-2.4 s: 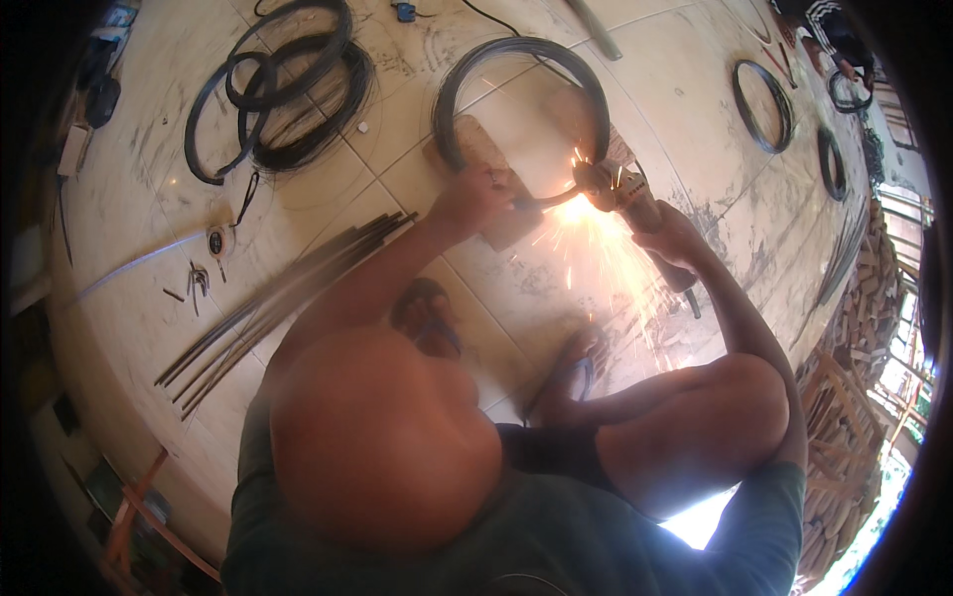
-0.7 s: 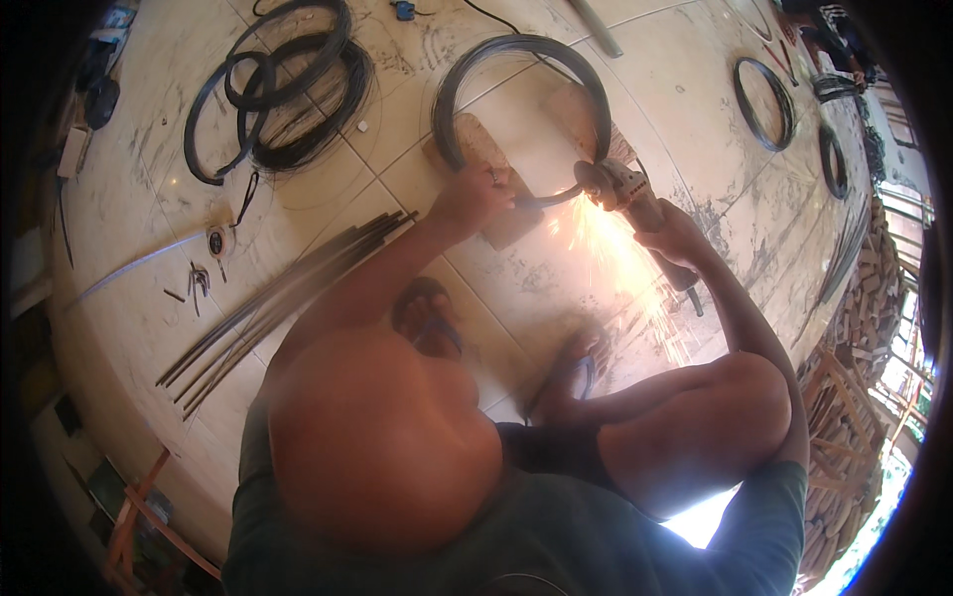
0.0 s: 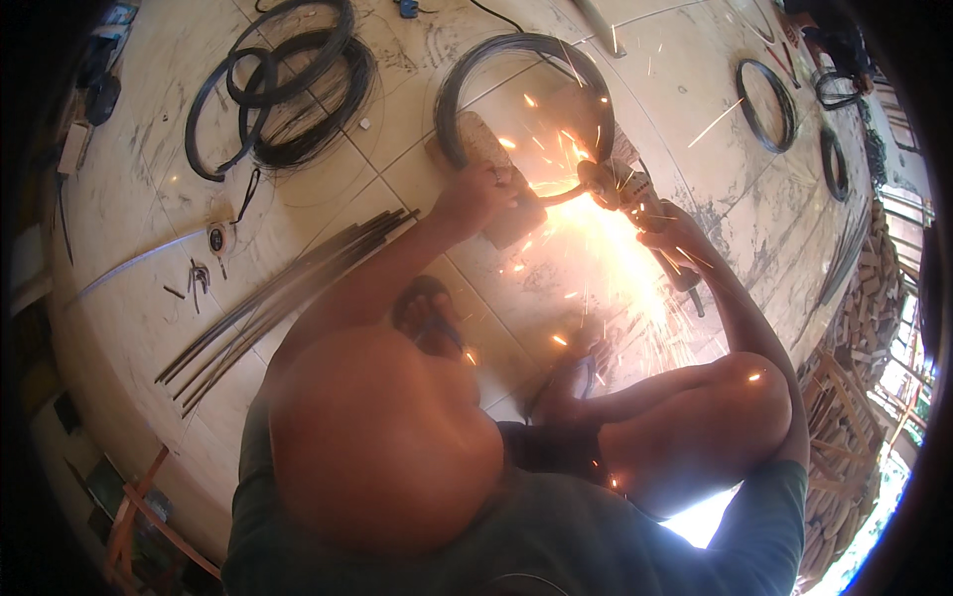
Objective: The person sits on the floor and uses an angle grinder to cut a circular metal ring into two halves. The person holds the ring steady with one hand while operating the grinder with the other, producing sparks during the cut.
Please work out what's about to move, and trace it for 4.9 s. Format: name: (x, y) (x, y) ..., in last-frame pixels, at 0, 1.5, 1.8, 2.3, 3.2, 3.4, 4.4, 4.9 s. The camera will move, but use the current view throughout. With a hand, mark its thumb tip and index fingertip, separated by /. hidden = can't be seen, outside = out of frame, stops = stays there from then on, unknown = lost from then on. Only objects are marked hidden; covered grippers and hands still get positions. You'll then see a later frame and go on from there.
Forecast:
right hand: (635, 235)/(638, 215) (634, 236)/(644, 213) (636, 239)/(646, 216) (632, 235)/(639, 210) (635, 237)/(647, 214) (633, 236)/(646, 214) (641, 223)/(650, 203) (648, 227)/(655, 205)

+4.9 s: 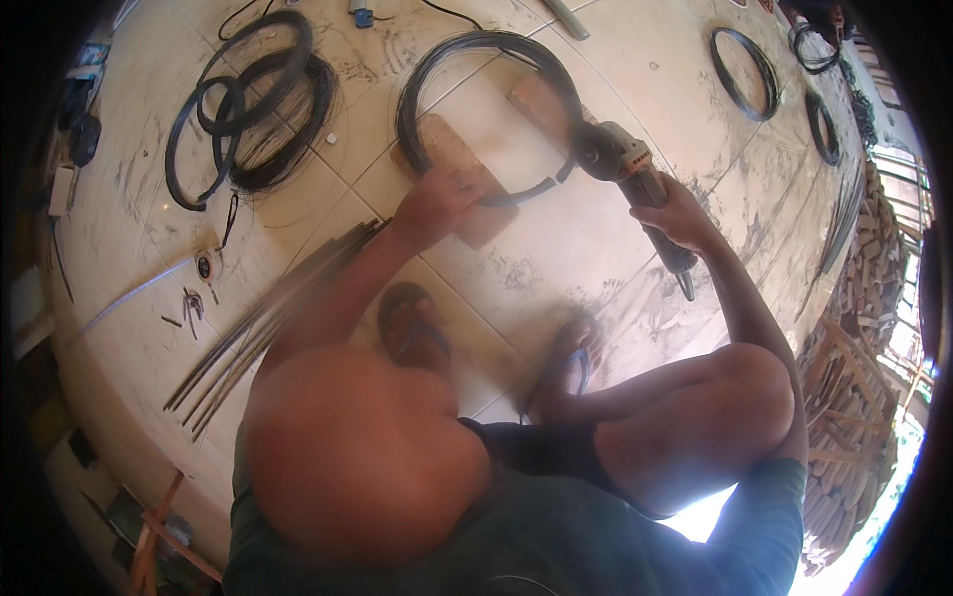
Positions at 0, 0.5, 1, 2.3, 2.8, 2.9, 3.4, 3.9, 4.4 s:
angle grinder: (637, 180) (686, 159) (692, 134) (608, 88) (608, 78) (607, 77) (607, 80) (608, 82) (673, 99)
coiled black wire ring: (490, 116) (477, 89) (444, 34) (449, 50) (448, 52) (448, 52) (449, 53) (453, 55) (393, 23)
left hand: (477, 214)/(481, 189) (461, 142)/(445, 128) (428, 10)/(406, 32) (423, 30)/(409, 59) (426, 32)/(411, 55) (427, 33)/(411, 54) (429, 35)/(408, 59) (432, 37)/(411, 61) (318, 12)/(320, 47)
right hand: (635, 211)/(642, 187) (675, 184)/(676, 173) (688, 168)/(689, 151) (592, 100)/(592, 93) stops

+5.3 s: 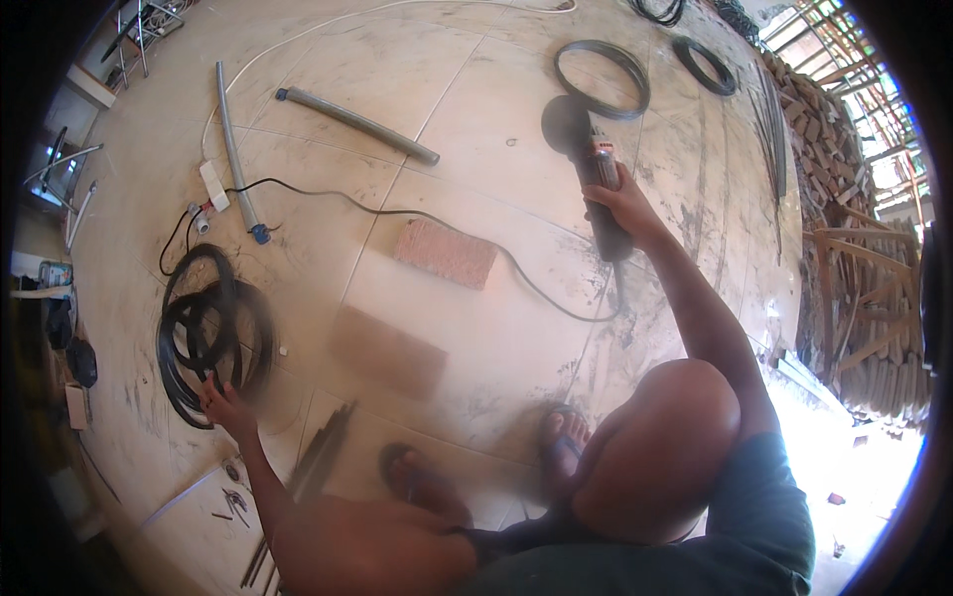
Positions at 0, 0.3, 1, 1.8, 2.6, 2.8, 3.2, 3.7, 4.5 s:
angle grinder: (596, 173) (596, 169) (606, 172) (534, 169) (590, 152) (611, 170) (645, 192) (645, 207) (653, 212)
left hand: (227, 377)/(212, 371) (233, 373)/(221, 362) (379, 403)/(379, 393) (589, 251)/(556, 254) (563, 328)/(542, 307) (508, 378)/(482, 359) (492, 373)/(474, 358) (454, 372)/(442, 359) (492, 275)/(503, 239)
right hand: (587, 189)/(599, 168) (584, 183)/(608, 162) (607, 180)/(603, 188) (545, 164)/(516, 173) (582, 179)/(589, 166) (604, 194)/(611, 185) (644, 208)/(642, 210) (631, 220)/(635, 226) (672, 199)/(684, 212)

